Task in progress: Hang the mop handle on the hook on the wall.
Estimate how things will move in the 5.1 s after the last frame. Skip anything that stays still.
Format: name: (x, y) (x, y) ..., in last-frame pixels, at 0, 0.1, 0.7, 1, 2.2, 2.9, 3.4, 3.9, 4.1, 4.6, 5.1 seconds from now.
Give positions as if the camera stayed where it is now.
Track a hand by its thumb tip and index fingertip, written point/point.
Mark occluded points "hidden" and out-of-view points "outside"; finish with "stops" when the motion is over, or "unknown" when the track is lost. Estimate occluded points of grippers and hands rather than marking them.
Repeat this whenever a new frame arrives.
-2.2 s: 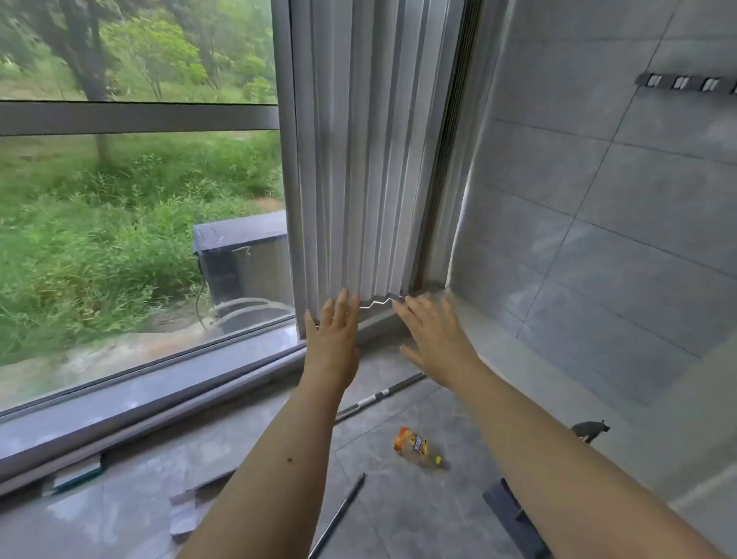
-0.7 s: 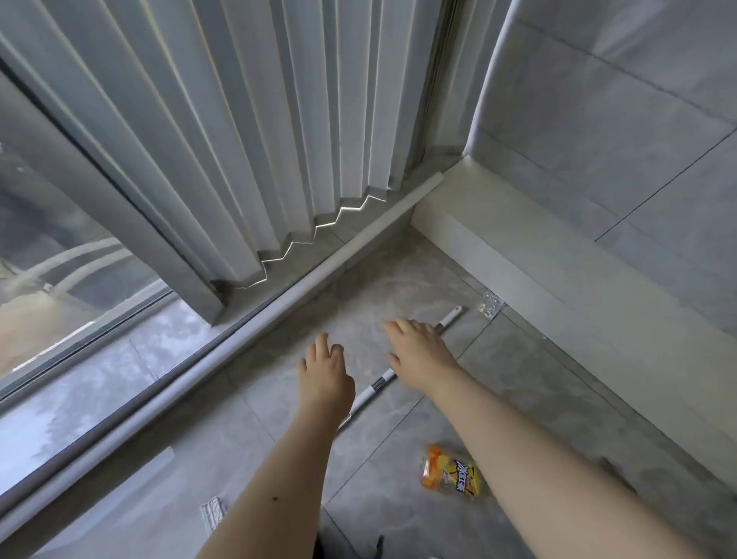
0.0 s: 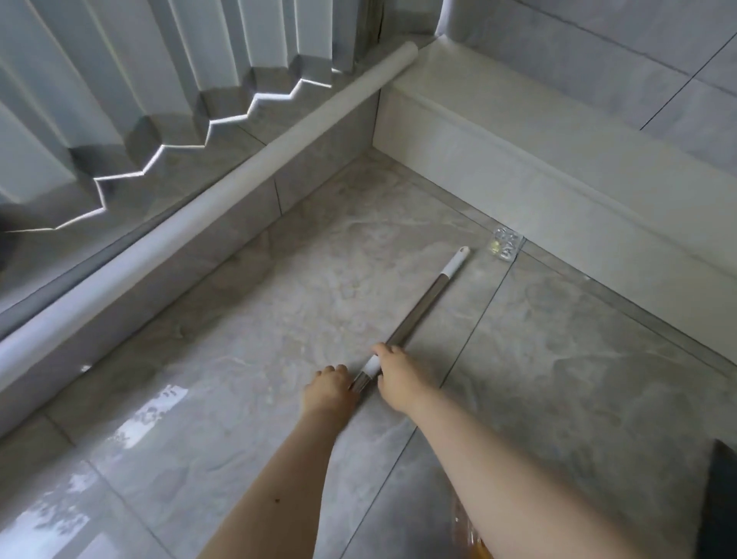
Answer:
flat mop with steel and white handle: (366, 373) (367, 373) (362, 337) (357, 272) hidden hidden hidden hidden hidden hidden hidden
left hand: (363, 385)/(345, 379) (368, 387)/(350, 381) (357, 360)/(347, 359) (347, 286)/(321, 285) unknown
right hand: (385, 371)/(375, 350) (386, 370)/(378, 348) (389, 300)/(402, 302) (429, 90)/(414, 172) unknown

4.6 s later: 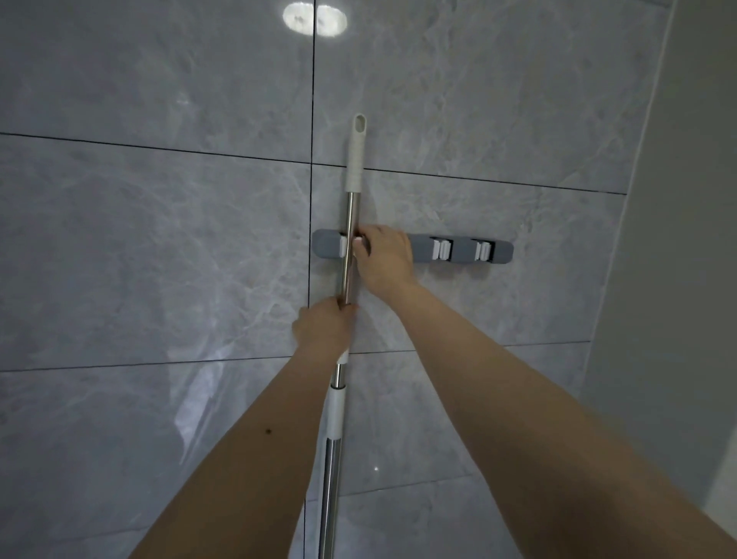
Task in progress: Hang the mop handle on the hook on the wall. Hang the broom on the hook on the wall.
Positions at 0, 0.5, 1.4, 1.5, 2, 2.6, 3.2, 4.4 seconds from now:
flat mop with steel and white handle: (339, 378) (311, 390) stops
left hand: (347, 303)/(338, 312) (316, 398)/(313, 394) unknown
right hand: (359, 239)/(357, 237) (372, 384)/(373, 350) outside unknown

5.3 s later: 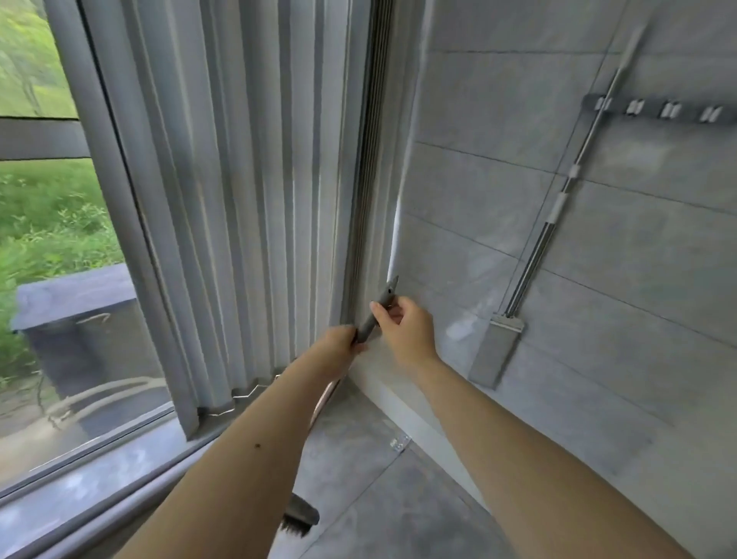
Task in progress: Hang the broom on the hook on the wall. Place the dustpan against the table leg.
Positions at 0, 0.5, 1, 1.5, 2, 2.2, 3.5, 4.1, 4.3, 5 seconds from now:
gray broom with black bristles: (326, 399) (509, 312) (634, 259) (655, 208) (659, 189) (656, 192) (662, 212) stops
left hand: (363, 343)/(359, 345) (521, 270)/(520, 256) (655, 223)/(650, 220) (697, 158)/(690, 160) (697, 144)/(689, 152) (696, 146)/(690, 153) (625, 294)/(626, 302) (599, 407)/(605, 412) (587, 451)/(590, 458) outside
right hand: (374, 303)/(375, 311) (546, 208)/(546, 213) (703, 147)/(705, 149) (718, 113)/(719, 118) (725, 90)/(731, 92) (725, 92)/(732, 96) (670, 271)/(672, 271) (669, 421)/(666, 429) (659, 474)/(656, 485) outside

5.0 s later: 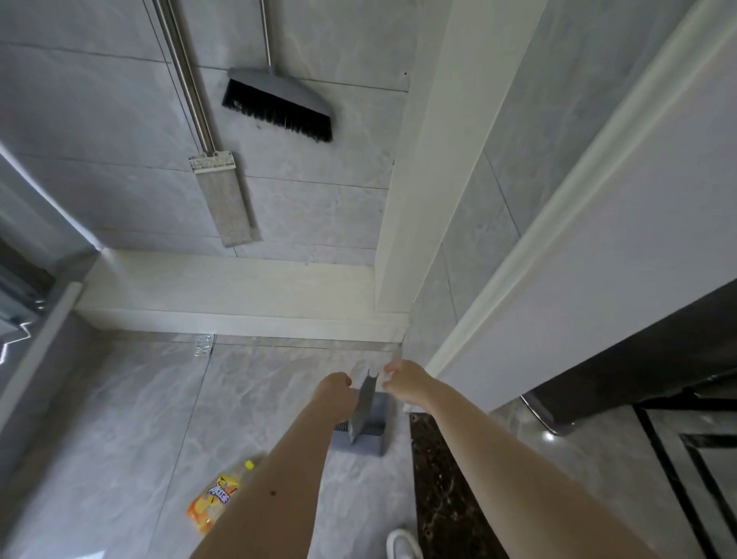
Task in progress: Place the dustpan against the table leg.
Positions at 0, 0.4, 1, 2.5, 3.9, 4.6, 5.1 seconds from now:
gray long-handled dustpan: (363, 423) (383, 406) (331, 504) hidden hidden hidden hidden
left hand: (350, 393)/(347, 386) (373, 401)/(362, 395) (284, 469)/(280, 481) unknown
right hand: (389, 381)/(386, 367) (388, 378)/(381, 374) (313, 440)/(296, 438) unknown

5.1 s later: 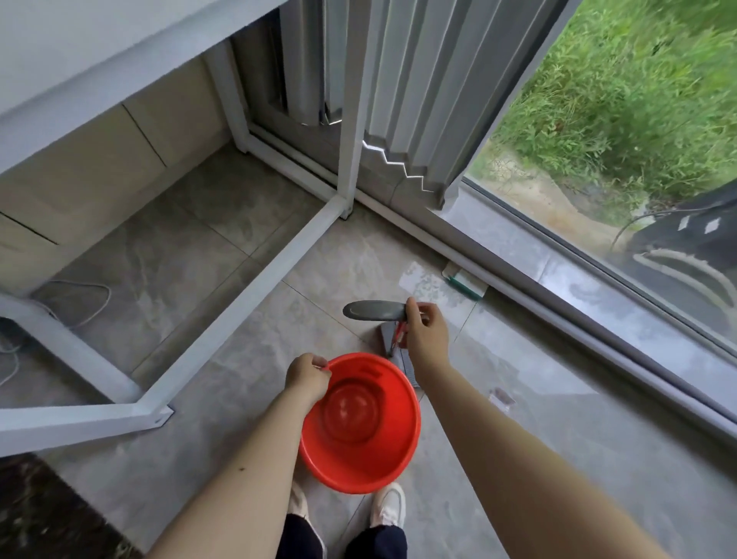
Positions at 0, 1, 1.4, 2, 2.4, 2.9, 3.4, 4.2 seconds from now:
gray long-handled dustpan: (397, 342) (418, 346) (421, 348) (366, 409) (247, 474) outside outside outside
red plastic bucket: (358, 422) (368, 418) (372, 425) (277, 432) (149, 515) outside outside outside
left hand: (327, 373)/(325, 364) (311, 436)/(286, 429) (316, 439)/(309, 445) (247, 479)/(245, 493) outside outside outside outside
right hand: (411, 300)/(407, 308) (315, 381)/(316, 381) (321, 384)/(323, 383) (245, 426)/(253, 430) (73, 541)/(92, 539) outside outside outside

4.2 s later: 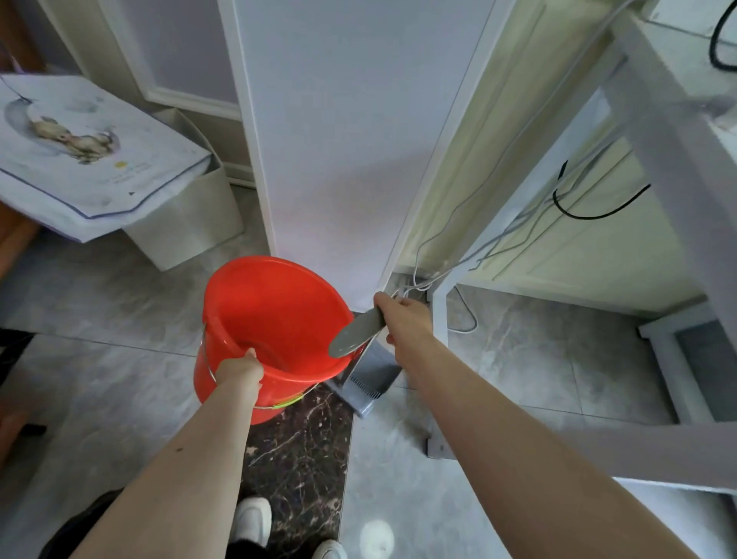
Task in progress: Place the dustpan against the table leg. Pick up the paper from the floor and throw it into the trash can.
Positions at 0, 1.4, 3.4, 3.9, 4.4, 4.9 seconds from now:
gray long-handled dustpan: (363, 371) (377, 344) (372, 354) (372, 354) (372, 354) hidden
red plastic bucket: (272, 334) (299, 322) (286, 330) (286, 330) (286, 330) hidden
left hand: (251, 349)/(243, 369) (275, 322)/(272, 335) (307, 389)/(304, 385) (385, 479)/(380, 478) outside outside
right hand: (374, 301)/(385, 313) (411, 275)/(434, 266) (332, 408)/(332, 393) (420, 533)/(426, 502) outside outside

